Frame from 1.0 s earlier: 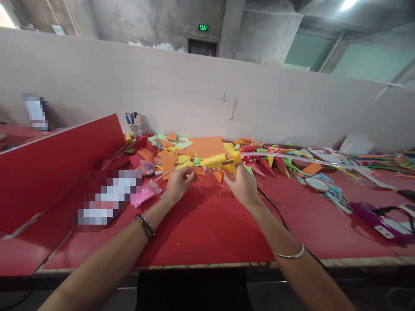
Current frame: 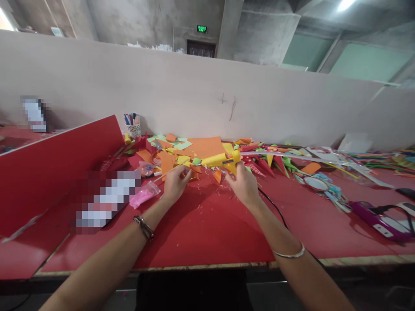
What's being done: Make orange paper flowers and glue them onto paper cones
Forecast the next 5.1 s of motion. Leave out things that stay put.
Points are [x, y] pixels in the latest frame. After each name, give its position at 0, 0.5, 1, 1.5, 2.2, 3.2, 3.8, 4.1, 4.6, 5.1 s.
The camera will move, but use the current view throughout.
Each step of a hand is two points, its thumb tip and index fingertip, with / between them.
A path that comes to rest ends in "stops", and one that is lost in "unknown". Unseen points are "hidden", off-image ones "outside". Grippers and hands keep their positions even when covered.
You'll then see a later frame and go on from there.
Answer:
yellow hot glue gun: [225, 161] [225, 161] [226, 161] [224, 162] [225, 162] [278, 185] [278, 187] [277, 182] stops
right hand: [228, 172]/[232, 164] [229, 171]/[233, 164] [231, 171]/[233, 164] [227, 172]/[230, 165] [230, 172]/[233, 164] [281, 195]/[283, 193] [282, 198]/[284, 195] [280, 193]/[282, 190] [280, 200]/[287, 193] [218, 172]/[217, 166]

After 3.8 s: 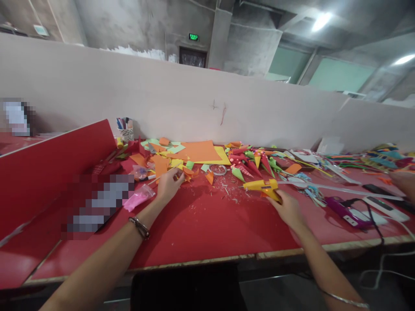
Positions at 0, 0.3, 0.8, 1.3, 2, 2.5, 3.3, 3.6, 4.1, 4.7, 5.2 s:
yellow hot glue gun: [265, 187] [264, 182] [260, 180] stops
orange paper petal: [209, 177] [209, 177] [209, 177] [209, 177] [210, 174] [207, 180] [200, 176] [201, 172] [199, 186] [196, 197] [194, 199]
right hand: [268, 197]/[270, 194] [267, 192]/[269, 189] [267, 198]/[273, 192] [211, 175]/[210, 169] [214, 176]/[205, 168] [211, 178]/[207, 178] [207, 180]/[203, 179] [209, 176]/[206, 175] [204, 182]/[206, 185] [201, 188]/[199, 186] [199, 197]/[193, 196]

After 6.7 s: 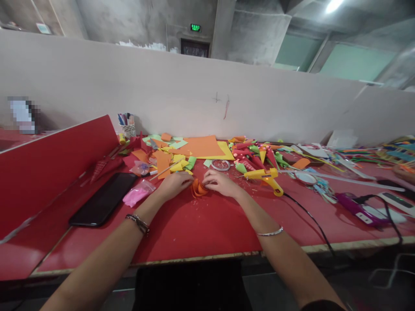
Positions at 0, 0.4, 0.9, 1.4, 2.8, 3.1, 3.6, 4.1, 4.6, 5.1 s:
left hand: [193, 182]/[194, 184] [193, 182]/[196, 184] [193, 184]/[194, 185] [190, 180]/[193, 175] [190, 186]/[185, 193] [190, 182]/[185, 189] [189, 178]/[184, 186] [190, 179]/[184, 186] [191, 180]/[189, 184] [195, 183]/[190, 178]

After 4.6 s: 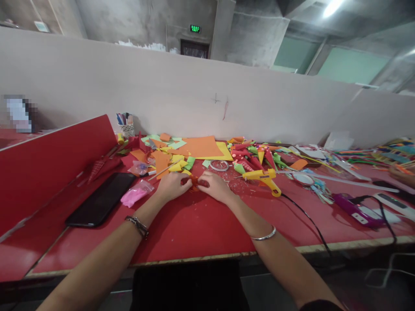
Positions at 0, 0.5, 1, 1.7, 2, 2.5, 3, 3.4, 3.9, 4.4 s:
orange paper flower: [194, 181] [192, 181] [193, 180] [196, 181] [194, 179] [196, 172] [197, 169] stops
left hand: [190, 180]/[188, 184] [194, 184]/[189, 178] [185, 180]/[183, 170] [190, 186]/[192, 166] [178, 177]/[186, 161] [176, 171]/[183, 157] [188, 176]/[191, 169] stops
right hand: [198, 186]/[199, 186] [197, 187]/[200, 189] [200, 185]/[202, 187] [203, 182]/[200, 184] [203, 181]/[199, 184] [204, 176]/[202, 177] stops

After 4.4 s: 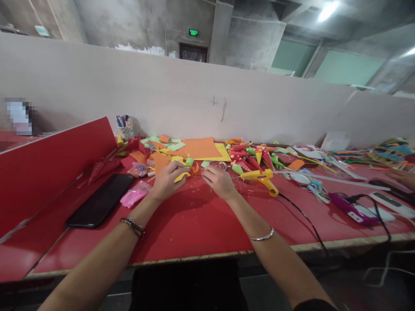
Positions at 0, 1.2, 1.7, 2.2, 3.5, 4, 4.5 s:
orange paper flower: [195, 169] [195, 171] [195, 172] [192, 176] stops
left hand: [185, 176]/[190, 171] [187, 180]/[192, 172] [186, 179]/[192, 176] [188, 176]/[186, 178] [192, 178]/[194, 178] stops

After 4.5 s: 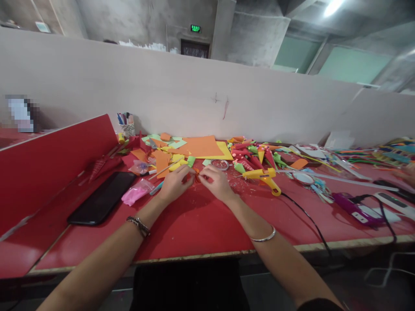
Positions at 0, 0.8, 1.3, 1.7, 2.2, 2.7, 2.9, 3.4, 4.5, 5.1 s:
orange paper flower: [196, 175] [195, 173] [199, 176] [201, 179] [200, 180] [196, 174] [191, 181] [185, 183] [185, 185] [187, 188]
left hand: [193, 176]/[195, 176] [192, 179]/[193, 182] [173, 164]/[173, 162] [186, 180]/[180, 174] [186, 178]/[182, 179] [179, 187]/[182, 167] [189, 191]/[189, 157] [192, 193]/[195, 177] [191, 193]/[193, 186] [190, 194]/[190, 188]
right hand: [200, 176]/[199, 180] [201, 177]/[200, 182] [203, 175]/[202, 179] [205, 177]/[206, 179] [203, 178]/[203, 180] [207, 174]/[204, 174] [201, 181]/[196, 181] [197, 183]/[194, 184] [186, 194]/[186, 174] [183, 192]/[182, 184]

